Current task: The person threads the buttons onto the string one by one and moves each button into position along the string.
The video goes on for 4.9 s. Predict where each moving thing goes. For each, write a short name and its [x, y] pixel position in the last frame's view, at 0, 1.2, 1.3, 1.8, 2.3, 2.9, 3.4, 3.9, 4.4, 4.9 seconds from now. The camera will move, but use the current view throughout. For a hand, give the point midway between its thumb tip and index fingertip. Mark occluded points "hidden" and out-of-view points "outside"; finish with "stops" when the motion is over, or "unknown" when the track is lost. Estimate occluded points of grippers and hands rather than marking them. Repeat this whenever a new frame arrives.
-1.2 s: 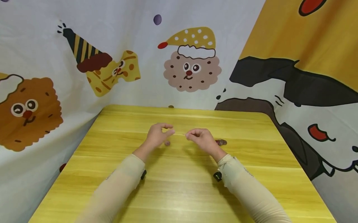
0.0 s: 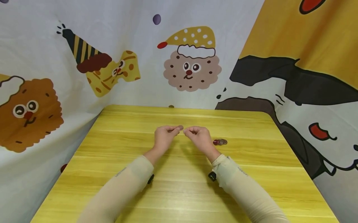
small brown button: [180, 128] [183, 127] [183, 127] [184, 130] [184, 133] [185, 132] [184, 131] [184, 131] [184, 132] [184, 135]
left hand: [181, 129] [183, 129] [184, 129] [185, 129] [184, 133] [186, 133] [185, 132] [187, 133] [186, 133] [184, 136]

